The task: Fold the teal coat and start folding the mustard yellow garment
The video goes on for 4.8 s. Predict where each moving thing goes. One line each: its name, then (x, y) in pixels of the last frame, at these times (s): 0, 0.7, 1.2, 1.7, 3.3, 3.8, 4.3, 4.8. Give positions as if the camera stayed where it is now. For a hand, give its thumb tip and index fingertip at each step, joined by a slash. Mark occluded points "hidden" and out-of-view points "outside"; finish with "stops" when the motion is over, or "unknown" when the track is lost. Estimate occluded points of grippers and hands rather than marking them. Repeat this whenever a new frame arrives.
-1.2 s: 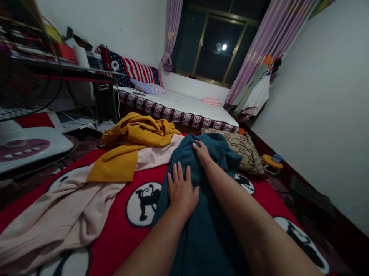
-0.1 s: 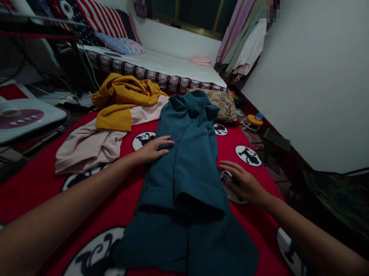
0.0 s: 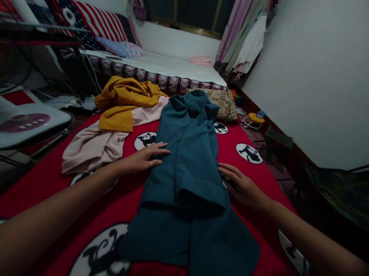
teal coat: (187, 172) (190, 174) (190, 174) (189, 171) (188, 129) (185, 142) (188, 145) (188, 146)
left hand: (160, 161)/(170, 154) (174, 199)/(201, 178) (179, 205)/(209, 216) (176, 182)/(194, 184) unknown
right hand: (226, 184)/(218, 169) (232, 187)/(222, 179) (253, 274)/(236, 232) (249, 213)/(235, 207) (210, 127)/(208, 130) (210, 139)/(211, 136) (201, 119)/(197, 115) (200, 128)/(200, 125)

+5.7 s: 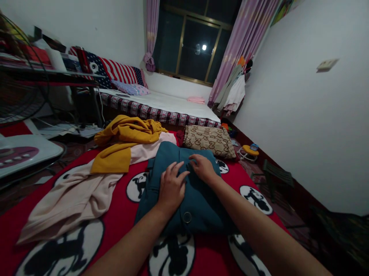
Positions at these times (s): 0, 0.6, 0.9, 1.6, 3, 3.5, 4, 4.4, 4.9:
teal coat: (187, 190) (187, 186) (185, 182) (186, 190) (191, 188) (189, 188) (189, 191) (186, 188) (187, 187)
left hand: (184, 181)/(189, 171) (188, 183)/(189, 173) (187, 185)/(189, 174) (155, 186)/(162, 182) (164, 160)/(167, 158) (156, 155)/(155, 152) (183, 183)/(182, 166) (181, 190)/(180, 176) (180, 189)/(179, 176)
right hand: (190, 161)/(187, 158) (190, 170)/(192, 161) (187, 185)/(186, 176) (189, 193)/(185, 184) (173, 170)/(167, 172) (162, 178)/(157, 168) (180, 178)/(171, 170) (201, 187)/(203, 174) (203, 186)/(203, 174)

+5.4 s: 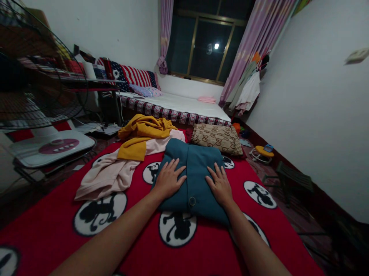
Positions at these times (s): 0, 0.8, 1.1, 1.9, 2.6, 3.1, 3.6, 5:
teal coat: (193, 178) (193, 179) (202, 173) (202, 179) (212, 170) (219, 122) (214, 208) (211, 213)
left hand: (185, 176)/(186, 167) (175, 170)/(171, 171) (206, 197)/(199, 180) (201, 194)/(202, 182) (195, 186)/(200, 162) (183, 122)/(195, 114) (168, 251)/(190, 258) (171, 182)/(167, 176)
right hand: (207, 177)/(208, 168) (210, 177)/(209, 170) (211, 177)/(209, 170) (195, 157)/(206, 156) (222, 147)/(226, 147) unknown

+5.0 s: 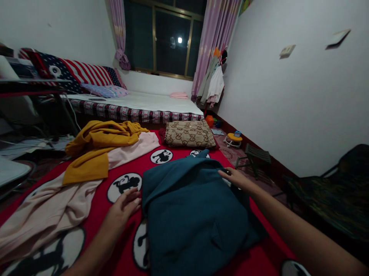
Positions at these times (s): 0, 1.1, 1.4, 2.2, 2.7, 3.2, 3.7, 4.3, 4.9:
teal coat: (193, 211) (200, 213) (196, 211) (198, 117) (188, 130) (189, 127) (190, 131) stops
left hand: (142, 196)/(138, 188) (159, 192)/(161, 195) (166, 190)/(162, 183) (175, 106)/(169, 89) (178, 148)/(181, 135) (174, 136)/(177, 137) (180, 145)/(180, 142) (173, 147)/(175, 135) (173, 171)/(174, 163)

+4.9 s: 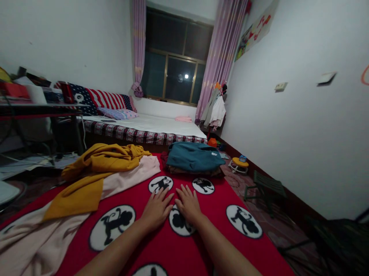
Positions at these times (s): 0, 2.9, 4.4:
mustard yellow garment: (101, 166) (170, 218) (166, 242)
left hand: (172, 205)/(174, 194) (147, 239)/(151, 210) (142, 235)/(144, 216)
right hand: (176, 201)/(176, 190) (194, 213)/(195, 200) unknown

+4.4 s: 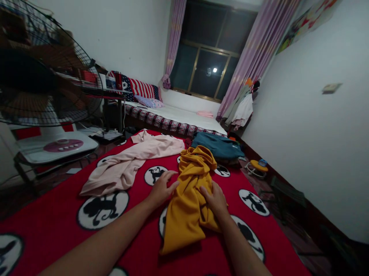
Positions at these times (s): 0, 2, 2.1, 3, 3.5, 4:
mustard yellow garment: (190, 195) (182, 183) (184, 184) (187, 205) (198, 210) (200, 185)

